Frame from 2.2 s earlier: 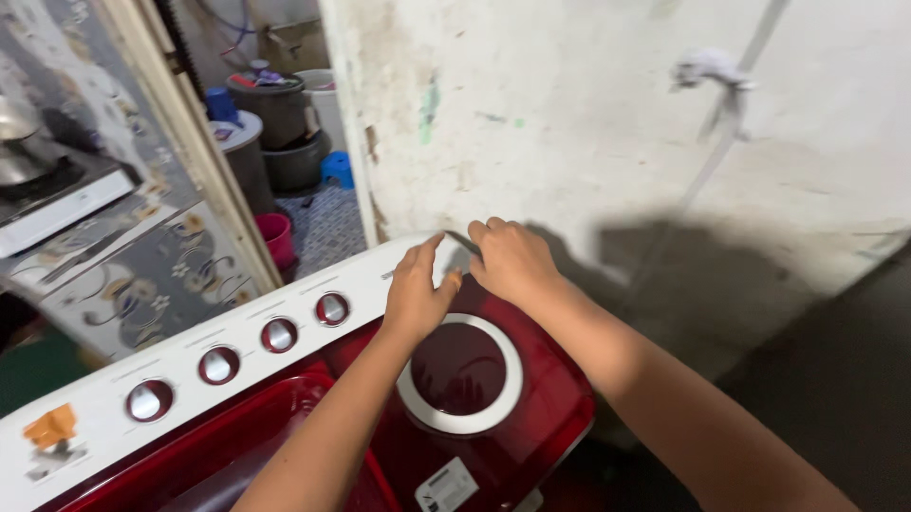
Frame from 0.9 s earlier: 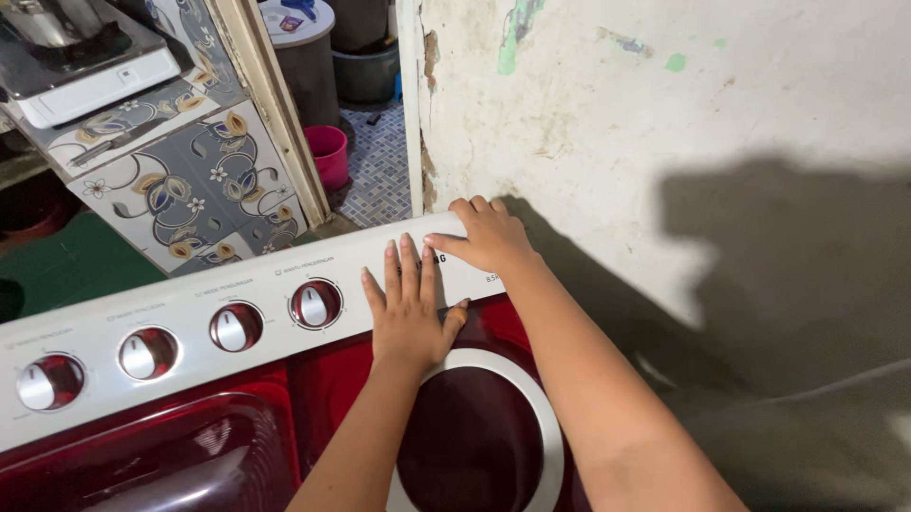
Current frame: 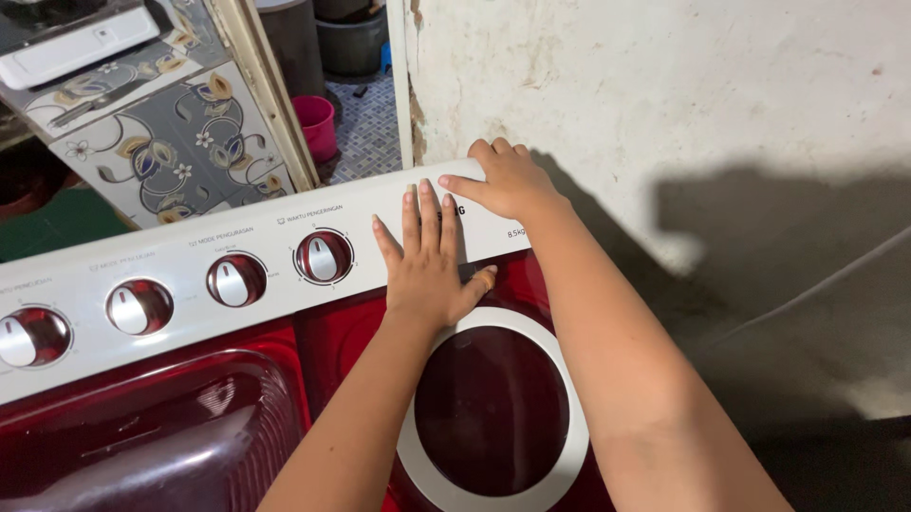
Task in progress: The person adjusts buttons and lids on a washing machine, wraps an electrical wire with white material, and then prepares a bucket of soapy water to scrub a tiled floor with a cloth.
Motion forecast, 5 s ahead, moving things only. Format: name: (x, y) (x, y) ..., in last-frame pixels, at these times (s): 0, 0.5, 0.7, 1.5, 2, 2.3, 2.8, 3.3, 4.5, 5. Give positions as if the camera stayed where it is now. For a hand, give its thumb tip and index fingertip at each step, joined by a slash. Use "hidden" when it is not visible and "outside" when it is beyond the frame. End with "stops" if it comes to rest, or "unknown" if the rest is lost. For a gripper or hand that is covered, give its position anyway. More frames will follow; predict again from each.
left hand: (496, 272)/(443, 194) (505, 300)/(446, 209) (514, 309)/(451, 210) (494, 277)/(433, 183) (494, 276)/(443, 184) (500, 291)/(449, 194) (504, 301)/(454, 200) (503, 282)/(454, 188) (249, 419)/(205, 345) outside
right hand: (445, 184)/(475, 158) (444, 189)/(480, 161) (450, 198)/(487, 172) (433, 172)/(469, 154) (467, 152)/(488, 159) (468, 170)/(494, 161) (476, 171)/(504, 160) (497, 189)/(521, 161) (272, 392)/(244, 338) outside

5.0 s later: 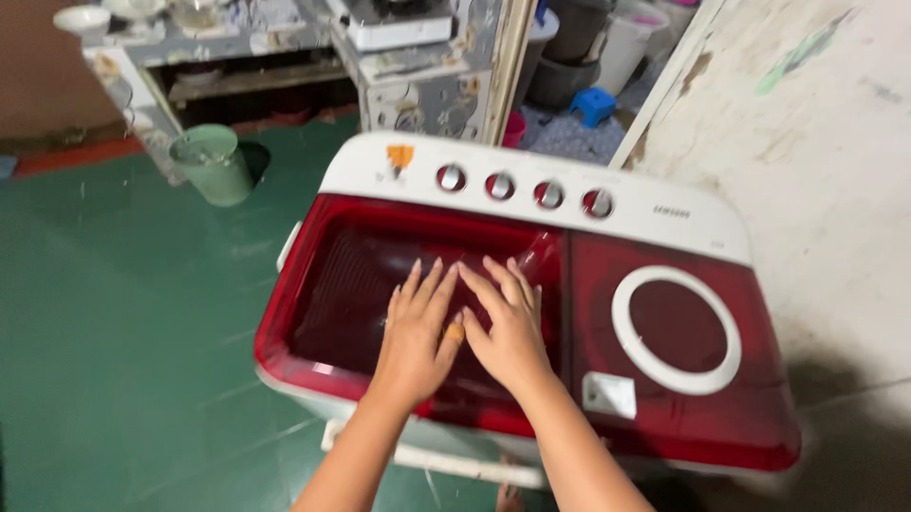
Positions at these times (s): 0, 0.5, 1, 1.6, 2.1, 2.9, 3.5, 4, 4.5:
translucent red washer lid: (413, 302) (413, 302) (413, 302) (411, 311) (402, 307) (609, 293) (705, 291) (724, 264) (742, 251)
left hand: (460, 323)/(452, 265) (377, 378)/(379, 326) (369, 427)/(379, 353) (371, 407)/(372, 365) (366, 413)/(367, 371) (524, 397)/(535, 354) (620, 396)/(632, 353) (673, 379)/(680, 338) (688, 356)/(697, 313)
right hand: (465, 315)/(461, 270) (393, 369)/(390, 322) (413, 438)/(424, 371) (422, 427)/(424, 387) (421, 435)/(418, 389) (583, 433)/(589, 385) (670, 427)/(678, 386) (720, 401)/(720, 362) (717, 364)/(728, 322)

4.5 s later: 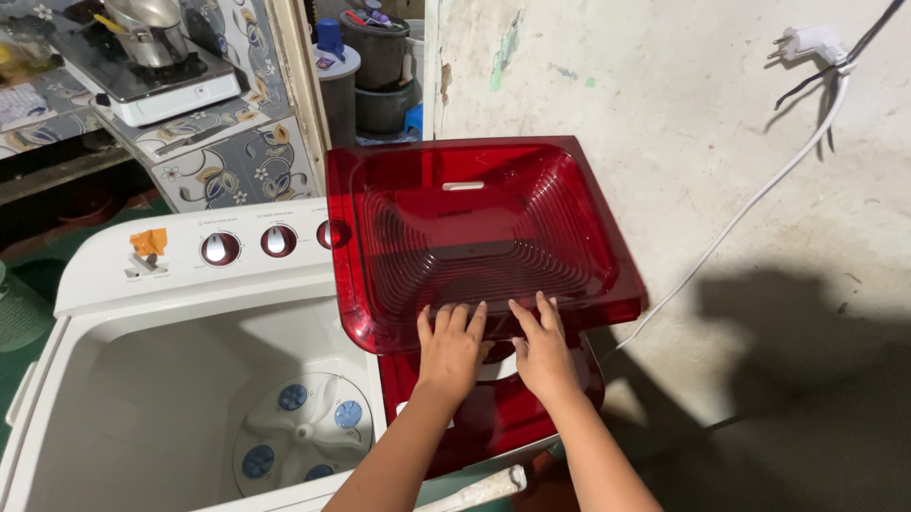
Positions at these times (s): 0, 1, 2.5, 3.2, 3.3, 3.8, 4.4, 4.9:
translucent red washer lid: (481, 239) (506, 200) stops
left hand: (488, 343)/(481, 302) (197, 464)/(171, 417) outside outside outside outside outside outside
right hand: (516, 340)/(511, 300) (210, 445)/(191, 409) outside outside outside outside outside (128, 6)/outside

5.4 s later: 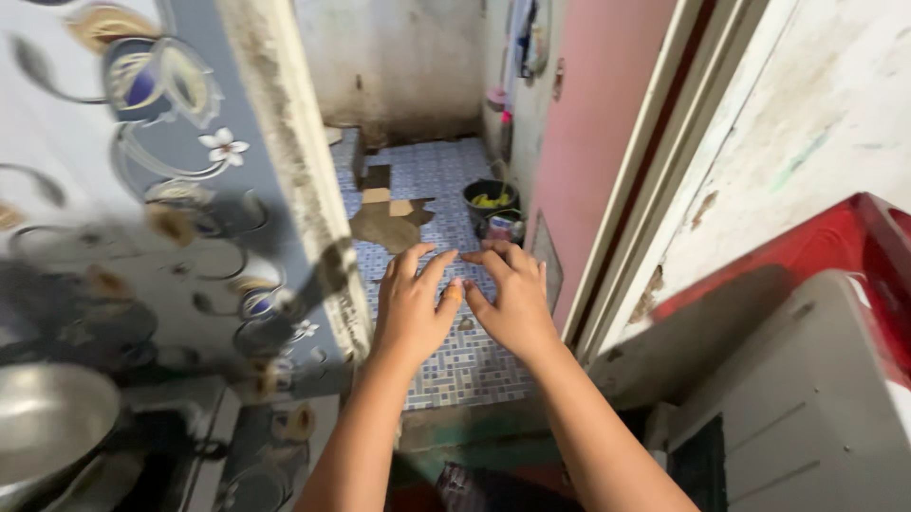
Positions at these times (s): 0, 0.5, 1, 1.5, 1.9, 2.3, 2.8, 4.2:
left hand: (457, 285)/(452, 251) (491, 194)/(489, 170) (499, 160)/(492, 139) (463, 122)/(459, 104) (425, 94)/(420, 78) (395, 96)/(387, 81) (378, 79)/(370, 68) (303, 62)/(292, 56)
right hand: (469, 287)/(467, 258) (504, 198)/(504, 178) (506, 166)/(503, 147) (471, 127)/(467, 112) (430, 99)/(428, 85) (398, 95)/(395, 85) (378, 76)/(374, 68) (303, 64)/(295, 57)

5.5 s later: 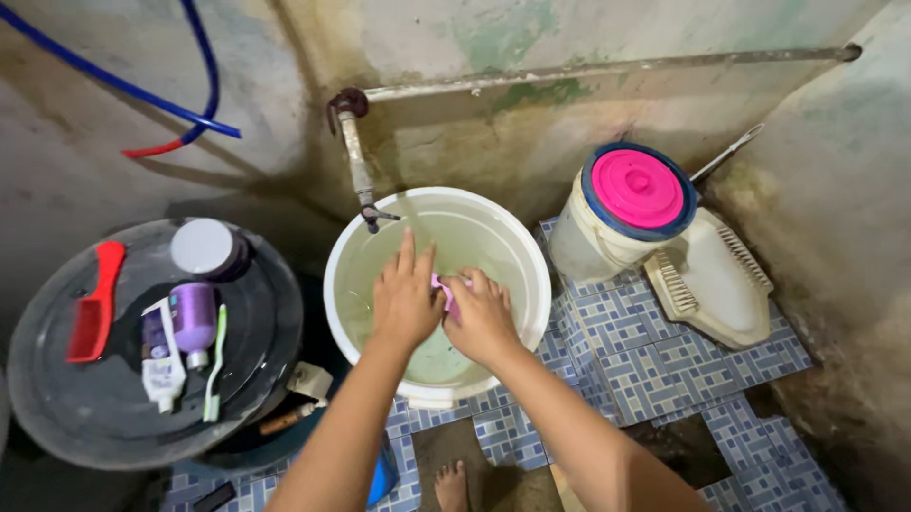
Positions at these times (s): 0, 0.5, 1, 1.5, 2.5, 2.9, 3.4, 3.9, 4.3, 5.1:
left hand: (442, 293)/(430, 244) (404, 269)/(406, 223) (394, 273)/(394, 243) (451, 344)/(440, 302) (327, 441)/(277, 424) outside outside unknown
right hand: (446, 312)/(443, 281) (443, 284)/(434, 251) (454, 287)/(438, 259) (485, 317)/(472, 291) (351, 421)/(318, 400) outside outside unknown

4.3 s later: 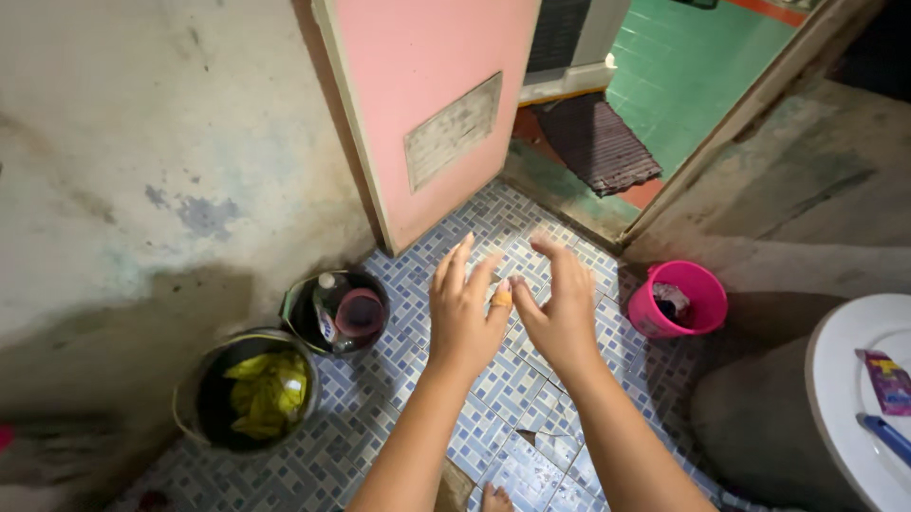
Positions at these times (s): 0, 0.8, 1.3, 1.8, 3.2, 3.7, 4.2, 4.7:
left hand: (503, 289)/(494, 254) (533, 250)/(528, 229) (622, 214)/(630, 193) (876, 482)/outside outside outside outside outside
right hand: (514, 283)/(550, 229) (541, 244)/(550, 230) (629, 217)/(644, 208) (880, 495)/outside outside outside outside outside

